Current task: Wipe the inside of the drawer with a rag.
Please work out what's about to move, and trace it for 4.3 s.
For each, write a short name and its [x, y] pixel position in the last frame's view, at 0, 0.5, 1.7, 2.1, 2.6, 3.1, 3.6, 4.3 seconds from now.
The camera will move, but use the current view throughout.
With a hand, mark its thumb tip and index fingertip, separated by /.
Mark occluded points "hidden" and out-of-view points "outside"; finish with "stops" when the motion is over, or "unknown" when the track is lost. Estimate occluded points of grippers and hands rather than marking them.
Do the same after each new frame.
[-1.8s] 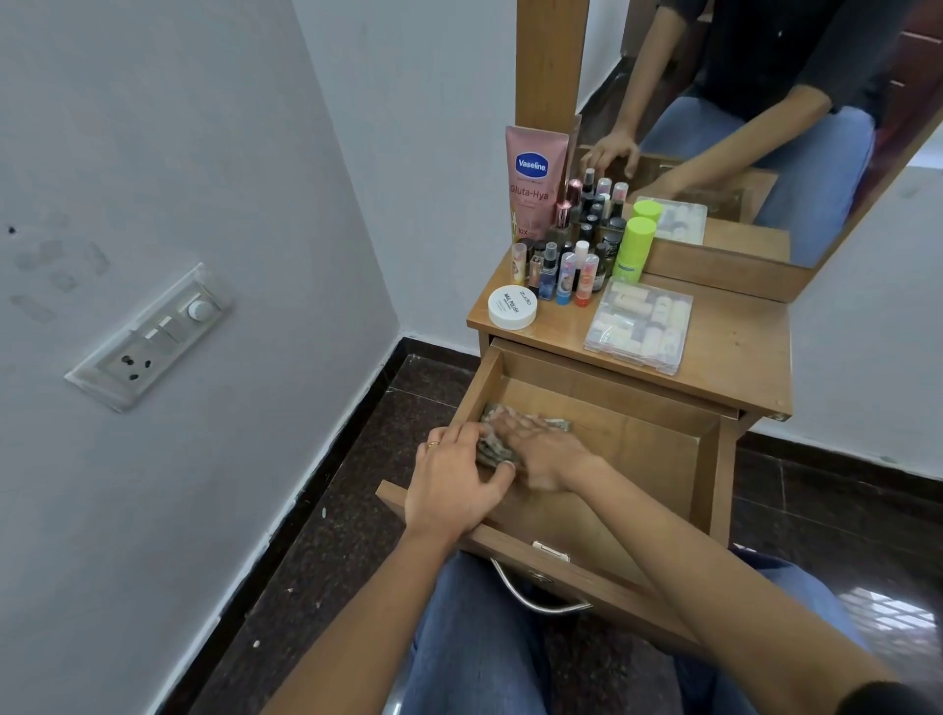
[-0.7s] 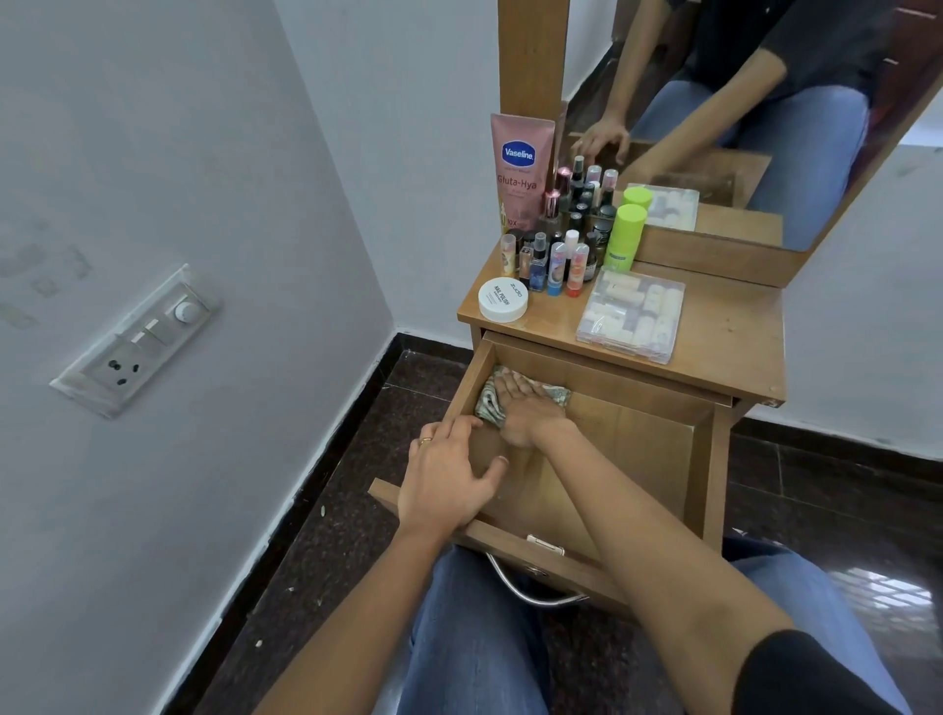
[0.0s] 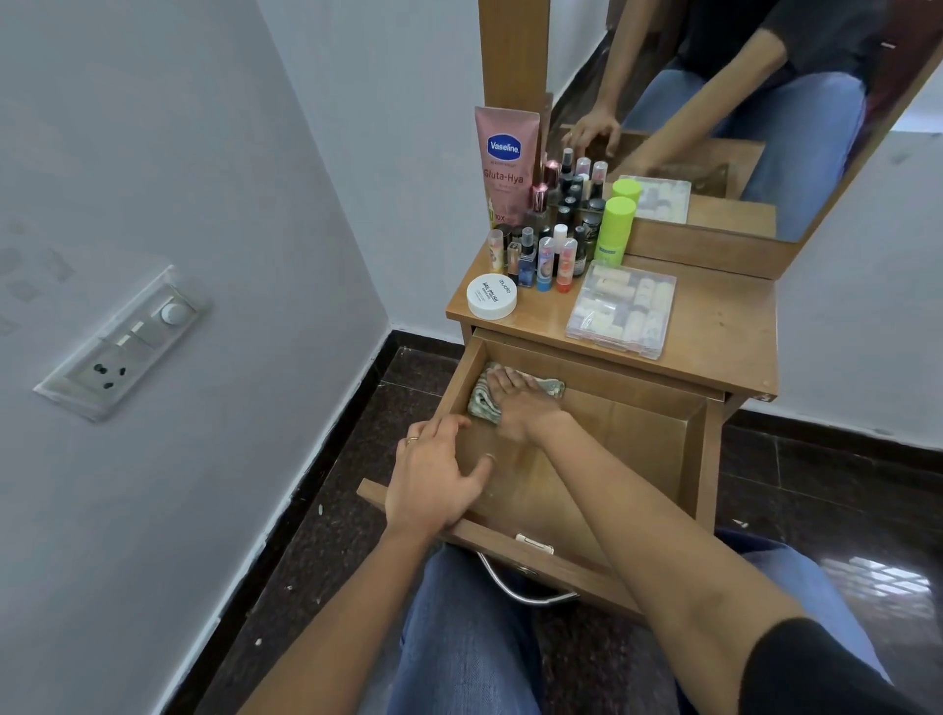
green and white striped rag: [510, 394] [515, 428] [510, 399] [501, 449] [523, 421] [520, 466] [486, 465] [498, 453]
left hand: [489, 448]/[467, 415] [492, 451]/[470, 420] [475, 443]/[464, 413] [478, 445]/[463, 413] [466, 441]/[450, 401] [434, 420]/[422, 404] stops
right hand: [501, 415]/[489, 366] [520, 450]/[492, 398] [510, 420]/[489, 372] [507, 481]/[468, 423] [536, 441]/[497, 398] [547, 473]/[489, 448] [504, 482]/[452, 452] [525, 468]/[465, 447]

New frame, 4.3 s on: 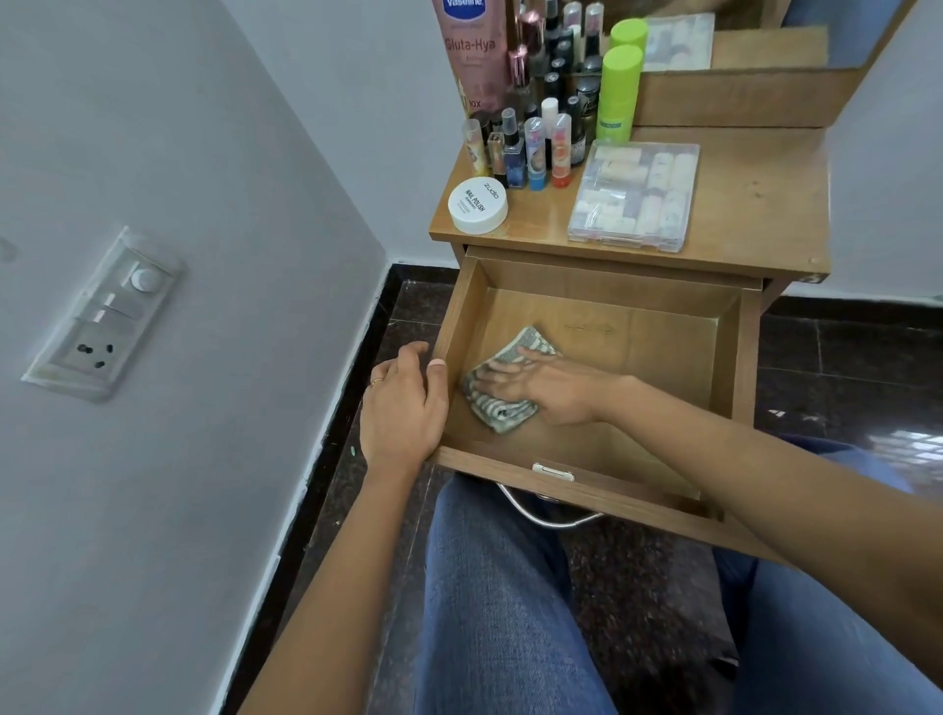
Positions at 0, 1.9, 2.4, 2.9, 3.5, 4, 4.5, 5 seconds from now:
green and white striped rag: [508, 380] [498, 382] [503, 391] [509, 401] [488, 392] [492, 385] [506, 399] [486, 394]
right hand: [539, 393]/[472, 379] [496, 409]/[472, 388] unknown

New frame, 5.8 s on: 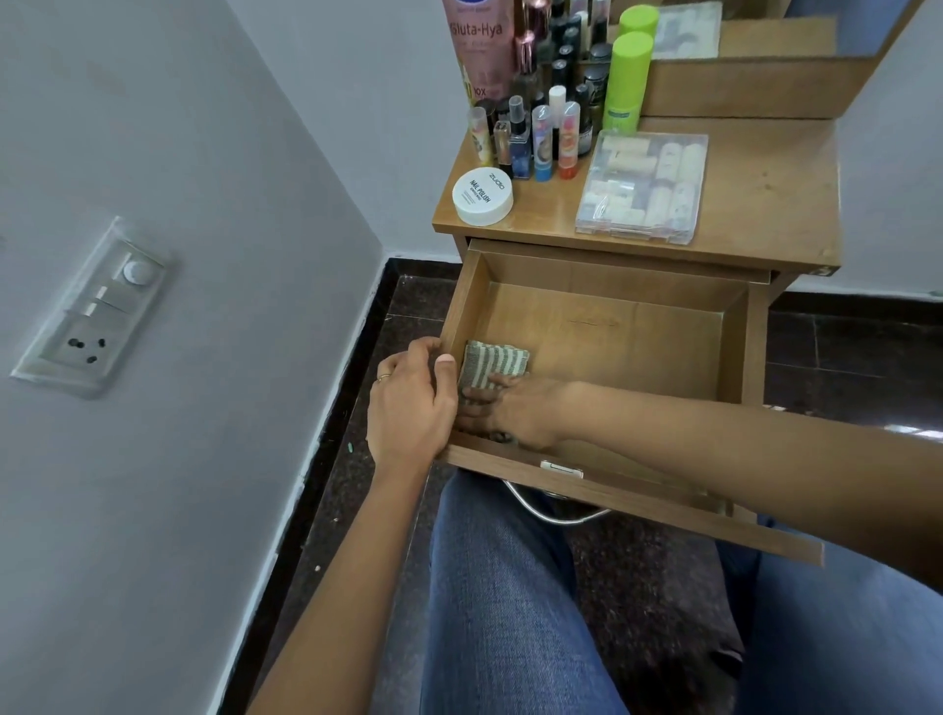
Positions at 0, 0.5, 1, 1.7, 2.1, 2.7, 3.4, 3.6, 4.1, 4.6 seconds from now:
green and white striped rag: [492, 388] [502, 393] [589, 414] [506, 396] [550, 407] [508, 371] [497, 385] [507, 359] [530, 313] [515, 360]
right hand: [509, 424]/[448, 417] [538, 428]/[473, 420] [653, 431]/[554, 444] [539, 425]/[464, 420] [597, 428]/[511, 427] [524, 401]/[464, 378] [516, 423]/[463, 409] [530, 377]/[462, 366] [513, 336]/[495, 289] [505, 388]/[471, 352]

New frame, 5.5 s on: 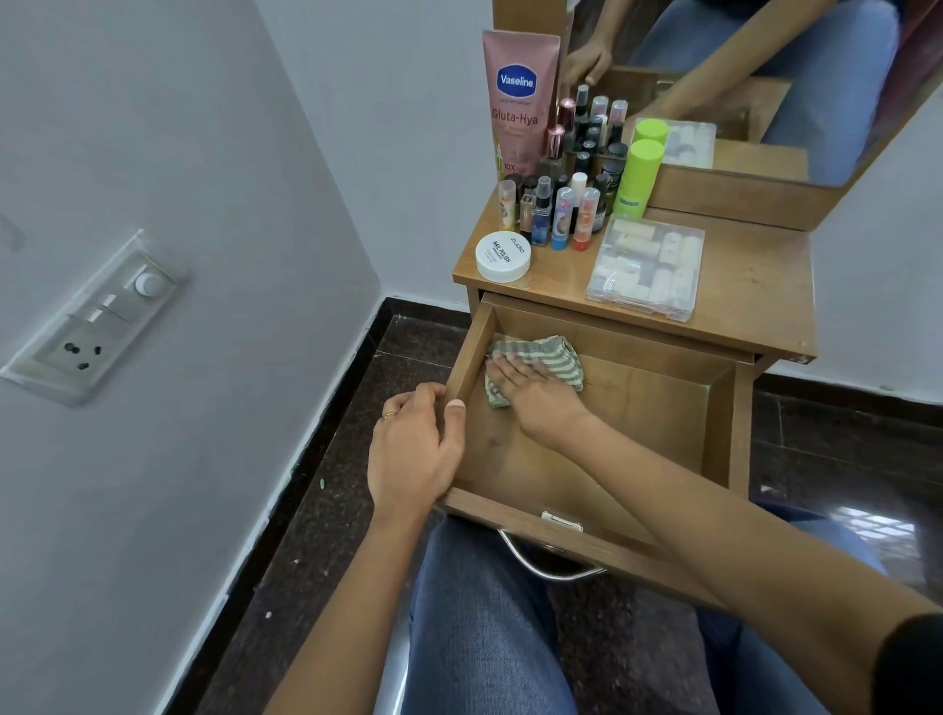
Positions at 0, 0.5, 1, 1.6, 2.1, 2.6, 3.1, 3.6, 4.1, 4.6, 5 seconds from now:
green and white striped rag: [535, 369] [544, 369] [655, 410] [563, 375] [521, 394] [523, 391] [562, 385] [591, 413] [587, 397] [668, 417] [669, 409]
left hand: [451, 400]/[443, 387] [450, 400]/[443, 388] [449, 401]/[442, 389] [453, 398]/[444, 388] [452, 398]/[444, 389] [453, 399]/[443, 388] [451, 400]/[442, 389] [506, 404]/[488, 375] [632, 421]/[599, 375] [691, 432]/[685, 385] [694, 433]/[696, 383]
right hand: [525, 388]/[490, 352] [531, 384]/[512, 341] [629, 423]/[634, 371] [527, 394]/[527, 344] [507, 423]/[480, 375] [527, 413]/[480, 382] [537, 404]/[547, 350] [681, 411]/[658, 373] [716, 401]/[733, 386] [747, 405]/[727, 399] [741, 403]/[720, 407]

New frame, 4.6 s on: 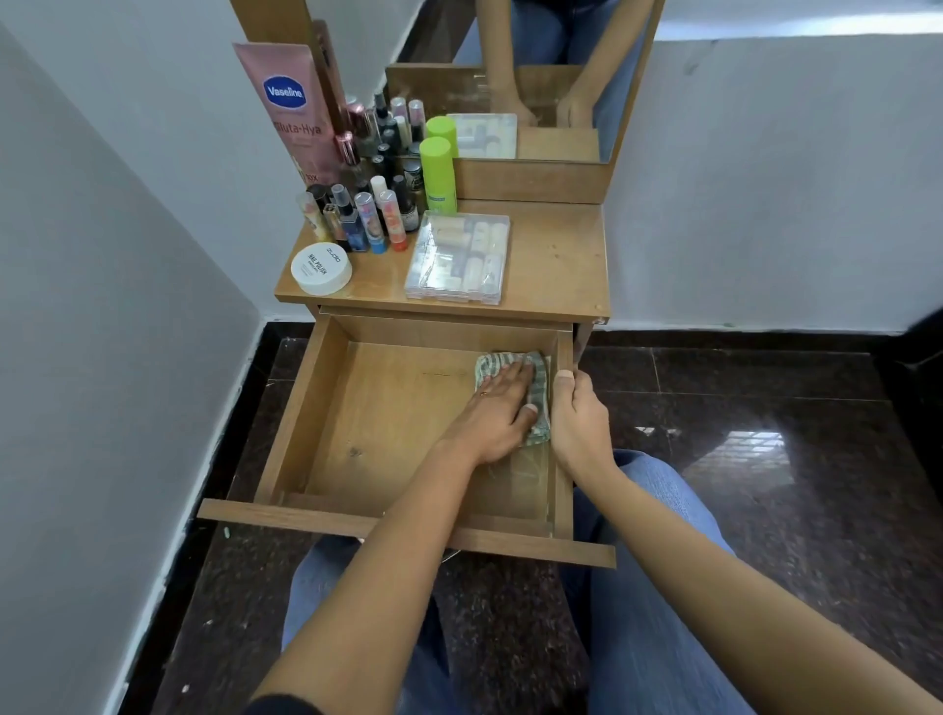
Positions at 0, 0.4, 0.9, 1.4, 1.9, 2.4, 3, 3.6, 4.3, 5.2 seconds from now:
green and white striped rag: [514, 394] [517, 386] [514, 412] [518, 383] [519, 377] [517, 386] [517, 384] [517, 379] [516, 377] [462, 373]
left hand: [533, 403]/[527, 360] [539, 404]/[537, 356] [523, 434]/[541, 382] [542, 396]/[539, 352] [537, 397]/[540, 347] [539, 414]/[539, 362] [541, 395]/[543, 352] [535, 388]/[538, 343] [534, 404]/[541, 352] [480, 379]/[481, 340]
right hand: [566, 370]/[558, 367] [563, 369]/[555, 375] [563, 371]/[559, 375] [560, 372]/[559, 379] stops

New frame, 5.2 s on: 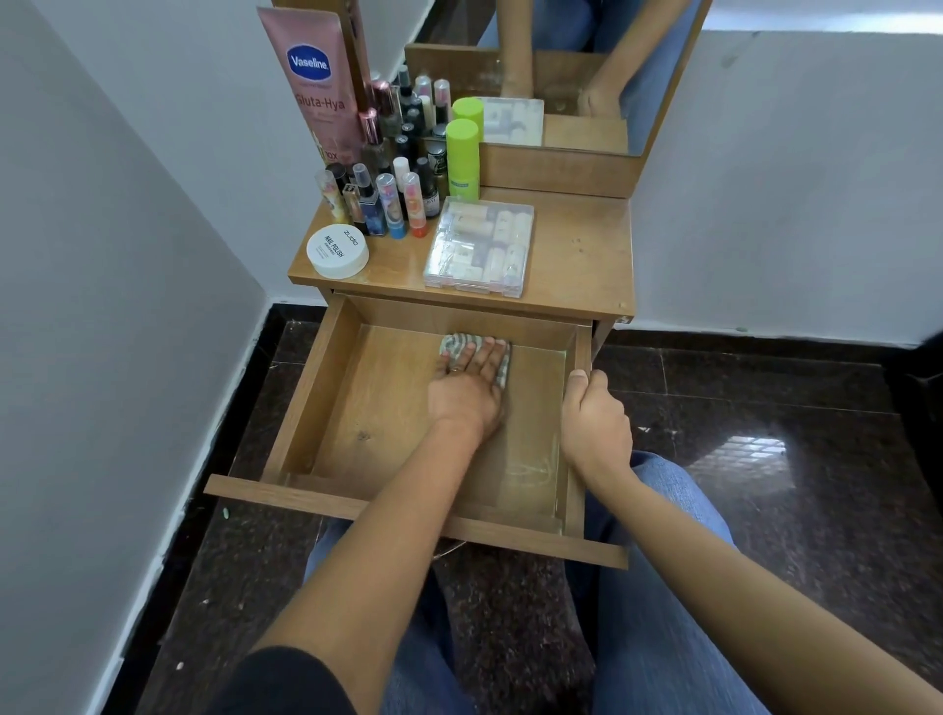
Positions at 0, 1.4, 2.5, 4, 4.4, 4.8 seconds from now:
green and white striped rag: [474, 366] [518, 449] [514, 442] [518, 457] [517, 460] [519, 470]
left hand: [493, 373]/[496, 333] [530, 452]/[549, 402] [510, 461]/[561, 444] [494, 478]/[559, 479] [502, 486]/[545, 494] [501, 497]/[547, 504]

